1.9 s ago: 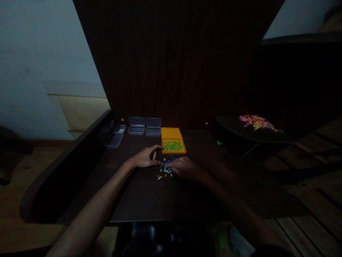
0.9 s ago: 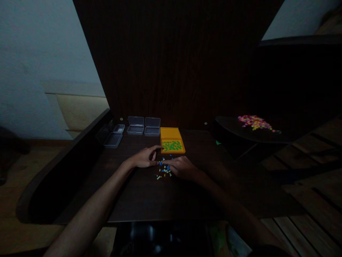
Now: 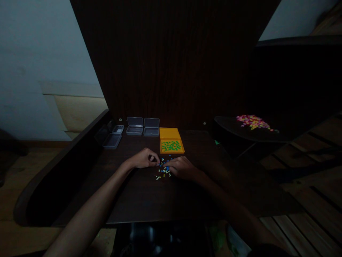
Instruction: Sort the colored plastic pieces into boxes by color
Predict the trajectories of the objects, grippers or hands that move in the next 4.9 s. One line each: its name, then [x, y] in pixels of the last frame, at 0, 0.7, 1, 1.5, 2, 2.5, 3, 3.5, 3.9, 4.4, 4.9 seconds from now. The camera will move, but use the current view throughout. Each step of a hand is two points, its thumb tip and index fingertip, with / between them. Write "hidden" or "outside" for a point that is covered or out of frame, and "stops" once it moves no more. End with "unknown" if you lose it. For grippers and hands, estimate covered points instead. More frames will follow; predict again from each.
left hand: [159, 165]/[160, 165] [160, 164]/[160, 164] [160, 163]/[159, 164] [161, 162]/[159, 164] [162, 163]/[160, 163] [161, 164]/[160, 164] [160, 163]/[161, 164] [157, 168]/[162, 169] [155, 163]/[164, 160] stops

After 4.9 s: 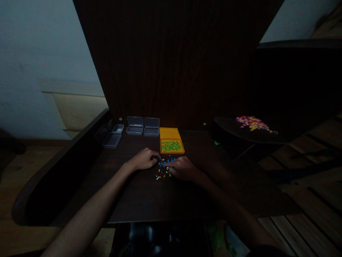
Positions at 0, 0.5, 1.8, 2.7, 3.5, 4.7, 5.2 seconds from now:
left hand: [154, 160]/[162, 160] [155, 160]/[163, 159] [160, 168]/[161, 167] [163, 170]/[161, 167] [159, 172]/[152, 168] [159, 161]/[165, 160] [160, 164]/[169, 167]
right hand: [170, 168]/[164, 165] [172, 163]/[167, 161] [172, 167]/[164, 167] [171, 172]/[163, 172] [171, 173]/[163, 173] [179, 162]/[172, 161] [182, 164]/[175, 165]

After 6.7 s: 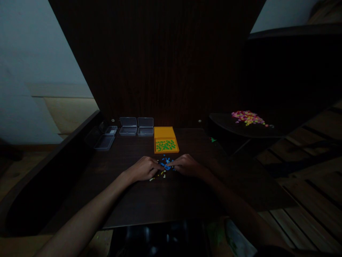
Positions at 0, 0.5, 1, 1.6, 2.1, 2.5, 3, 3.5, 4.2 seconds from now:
yellow hinged box with green pieces: [166, 140] [166, 140] [166, 140] [166, 140] [167, 140] [167, 140] [167, 139] [166, 135] [166, 132]
left hand: [158, 169]/[167, 170] [157, 168]/[163, 174] [157, 169]/[163, 173] [153, 153]/[158, 149] [155, 153]/[159, 146] [158, 153]/[160, 147] [157, 152]/[159, 146] [157, 147]/[159, 142] [147, 137]/[149, 130]
right hand: [175, 166]/[166, 166] [174, 170]/[166, 173] [174, 171]/[168, 175] [181, 152]/[177, 145] [179, 151]/[177, 151] [179, 140]/[178, 141] [174, 135]/[175, 138] [174, 132]/[176, 132] [177, 128]/[178, 131]

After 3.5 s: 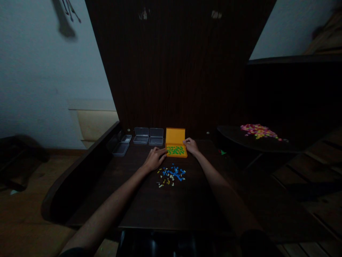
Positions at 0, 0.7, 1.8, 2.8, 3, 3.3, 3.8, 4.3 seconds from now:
clear hinged plastic box: [156, 137] [156, 137] [157, 139] [172, 151] [171, 152] [166, 147] stops
left hand: [166, 156]/[168, 151] [158, 146]/[159, 139] [156, 150]/[159, 149] [169, 160]/[168, 146] [169, 160]/[167, 144] [164, 155]/[159, 141] [164, 156]/[157, 140] [165, 158]/[158, 141]
right hand: [183, 142]/[185, 143] [186, 139]/[187, 141] [186, 153]/[185, 153] [180, 156]/[179, 148] [180, 154]/[177, 150] [180, 155]/[179, 156] [174, 164]/[173, 164] [176, 159]/[177, 161]

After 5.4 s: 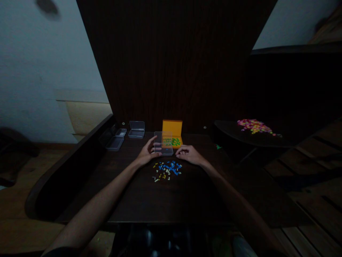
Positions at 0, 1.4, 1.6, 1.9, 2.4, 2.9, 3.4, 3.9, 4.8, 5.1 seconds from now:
right hand: [176, 156]/[176, 156] [177, 164]/[176, 164] [177, 164]/[176, 164] [178, 163]/[177, 164] [177, 162]/[175, 161] [178, 162]/[175, 162] [179, 162]/[177, 162] [177, 162]/[177, 163] [176, 158]/[177, 158] [178, 158]/[176, 159]

